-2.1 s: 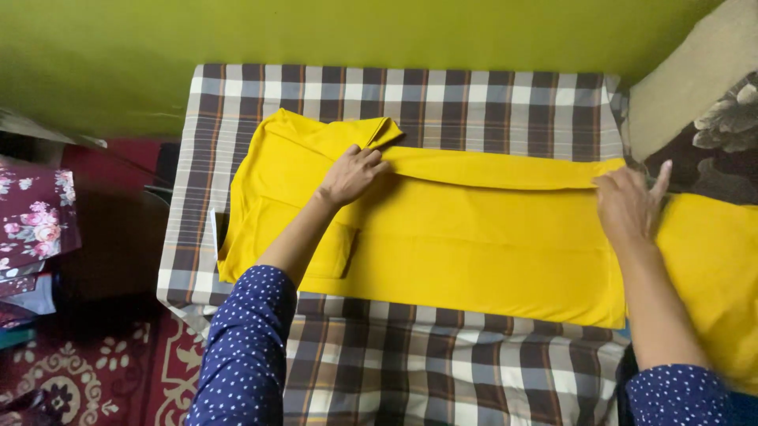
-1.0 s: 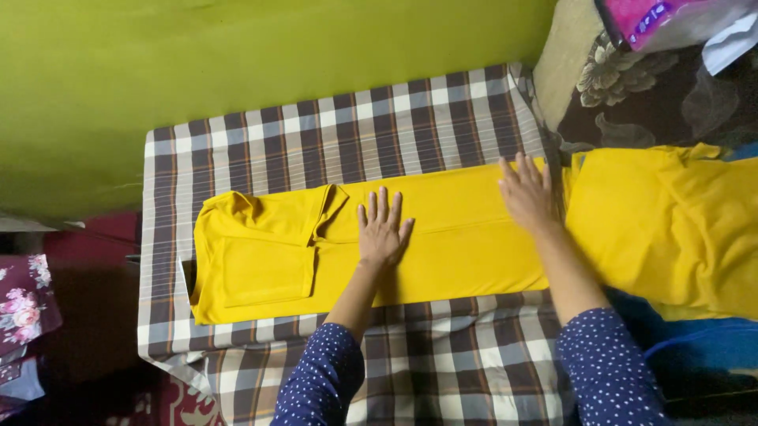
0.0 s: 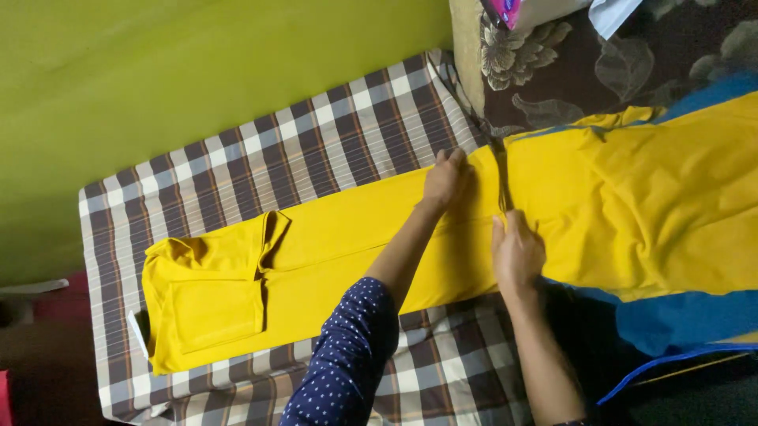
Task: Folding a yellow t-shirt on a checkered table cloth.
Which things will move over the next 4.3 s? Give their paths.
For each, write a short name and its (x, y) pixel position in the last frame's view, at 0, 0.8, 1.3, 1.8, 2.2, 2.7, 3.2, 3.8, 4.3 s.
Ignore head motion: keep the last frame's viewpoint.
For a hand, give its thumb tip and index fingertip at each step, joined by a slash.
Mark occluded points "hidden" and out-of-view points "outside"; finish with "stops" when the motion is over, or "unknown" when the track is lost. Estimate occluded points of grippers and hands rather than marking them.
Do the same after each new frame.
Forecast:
yellow t-shirt with white tag: (329, 259) (336, 258) (345, 260) (344, 263) (337, 264) (343, 259) (360, 257) (364, 254) (371, 254)
left hand: (472, 173)/(464, 158) (436, 266)/(434, 239) (190, 229)/(171, 236) (174, 247)/(163, 233) (195, 224)/(171, 217) (218, 235)/(202, 233) (218, 271)/(218, 232) (198, 245)/(202, 253) (212, 259)/(213, 262)
right hand: (494, 219)/(507, 218) (434, 210)/(450, 182) (433, 216)/(448, 188) (435, 205)/(448, 178) (439, 204)/(450, 176) (355, 236)/(354, 211) (282, 231)/(311, 209) (269, 223)/(291, 217) (283, 231)/(295, 236)

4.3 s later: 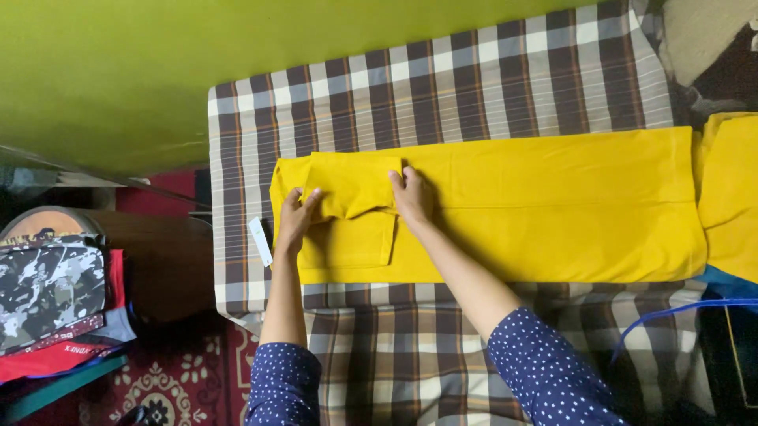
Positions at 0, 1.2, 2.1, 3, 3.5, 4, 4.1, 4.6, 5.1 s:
yellow t-shirt with white tag: (486, 209) (485, 207) (459, 211) stops
left hand: (319, 188)/(316, 192) (331, 162)/(309, 151) (554, 190)/(535, 155) (361, 175)/(334, 160) (352, 175)/(322, 163) (340, 188)/(313, 175) (360, 193)/(333, 176) (328, 175)/(301, 163) (541, 217)/(522, 179)
right hand: (391, 171)/(398, 178) (472, 164)/(472, 154) (582, 160)/(606, 130) (579, 158)/(602, 129) (581, 175)/(601, 147) (561, 192)/(575, 164) (560, 192)/(575, 165) (558, 192)/(573, 164) (626, 186)/(641, 158)

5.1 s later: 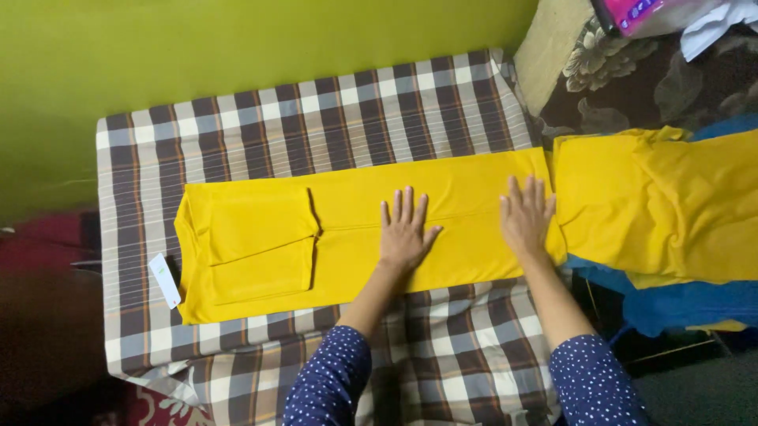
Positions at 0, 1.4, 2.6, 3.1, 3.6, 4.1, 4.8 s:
yellow t-shirt with white tag: (368, 232) (361, 230) (338, 226) (330, 236) (334, 228) (375, 226) (372, 234)
left hand: (442, 226)/(425, 196) (504, 222)/(497, 192) (454, 190)/(440, 173) (461, 187)/(455, 163) (450, 154)/(455, 148) (500, 150)/(494, 139) (491, 185)/(480, 156)
right hand: (503, 198)/(511, 176) (524, 198)/(542, 200) (454, 269)/(454, 259) (457, 229)/(469, 205) (481, 235)/(499, 221) (526, 231)/(537, 230) (498, 233)/(516, 212)

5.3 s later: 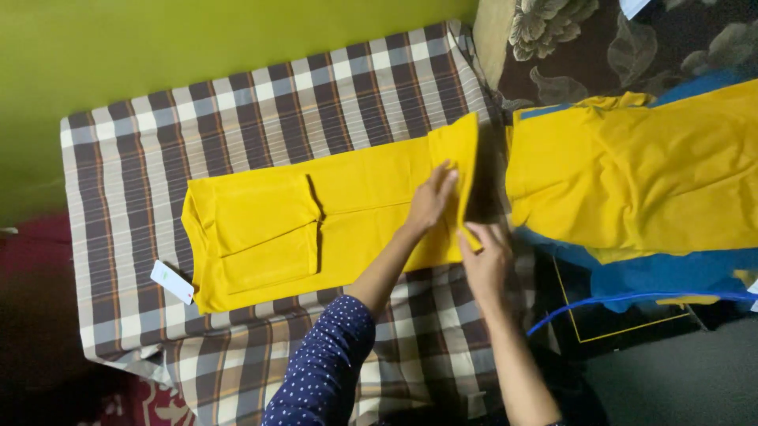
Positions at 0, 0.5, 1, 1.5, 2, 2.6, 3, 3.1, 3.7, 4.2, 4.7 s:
yellow t-shirt with white tag: (338, 215) (317, 229) (316, 228) (342, 219) (347, 220) (357, 220) stops
left hand: (457, 175)/(451, 157) (387, 157)/(380, 162) (382, 154)/(375, 160) (471, 184)/(465, 166) (446, 172)/(440, 158) (467, 207)/(460, 175) (397, 169)/(384, 150) (381, 172)/(368, 150) (391, 207)/(362, 175) (434, 185)/(424, 162) (260, 201)/(229, 192)
right hand: (459, 235)/(466, 224) (400, 260)/(397, 248) (399, 259)/(398, 247) (525, 235)/(539, 221) (457, 163)/(464, 137) (470, 207)/(480, 179) (449, 195)/(462, 169) stops

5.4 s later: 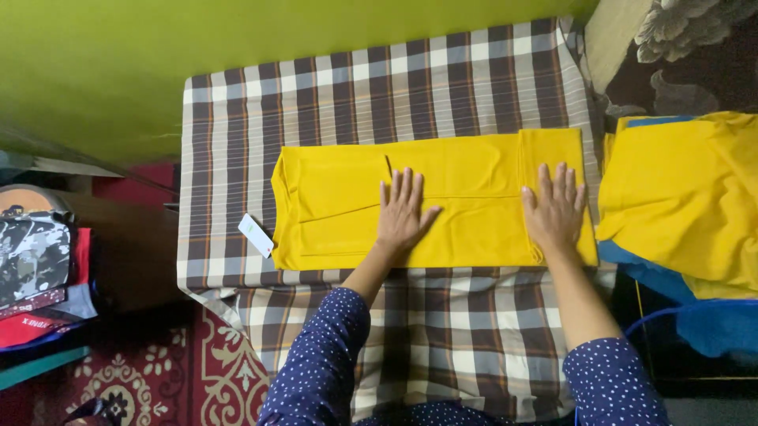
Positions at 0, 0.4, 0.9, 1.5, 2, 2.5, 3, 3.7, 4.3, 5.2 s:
yellow t-shirt with white tag: (432, 202) (432, 202) (432, 202) (432, 202) (432, 202) (432, 202) (432, 202) (400, 207) (391, 202) (382, 209)
left hand: (442, 208)/(421, 174) (493, 204)/(474, 169) (513, 181)/(502, 150) (455, 155)/(440, 132) (411, 168)/(389, 145) (517, 167)/(510, 142) (494, 218)/(475, 184) (466, 144)/(484, 153) (450, 156)/(445, 165) (502, 153)/(501, 128)
right hand: (525, 190)/(543, 165) (523, 189)/(543, 164) (521, 192)/(541, 166) (521, 191)/(540, 165) (521, 190)/(538, 165) (522, 191)/(540, 167) (528, 189)/(541, 165) (486, 226)/(500, 211) (450, 244)/(451, 235) (473, 204)/(490, 179)

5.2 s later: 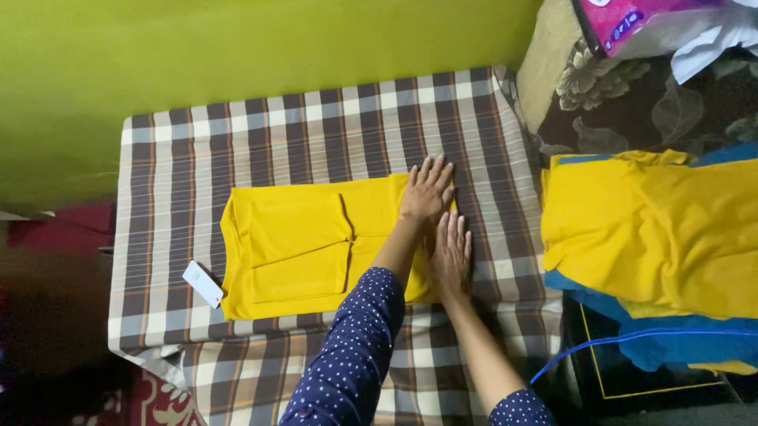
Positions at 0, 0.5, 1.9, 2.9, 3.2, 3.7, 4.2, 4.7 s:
yellow t-shirt with white tag: (341, 246) (343, 241) (343, 241) (343, 241) (343, 241) (346, 239) (375, 238) (380, 243)
left hand: (454, 190)/(452, 166) (439, 206)/(426, 181) (448, 196)/(449, 173) (418, 266)/(417, 254) (427, 211)/(414, 187) (438, 163)/(438, 160) (475, 167)/(464, 151) (466, 196)/(456, 168)
right hand: (430, 239)/(445, 214) (426, 242)/(438, 215) (416, 246)/(429, 218) (422, 260)/(418, 228) (415, 258)/(423, 230) (454, 247)/(474, 234) (503, 231)/(517, 224) (442, 257)/(466, 227)

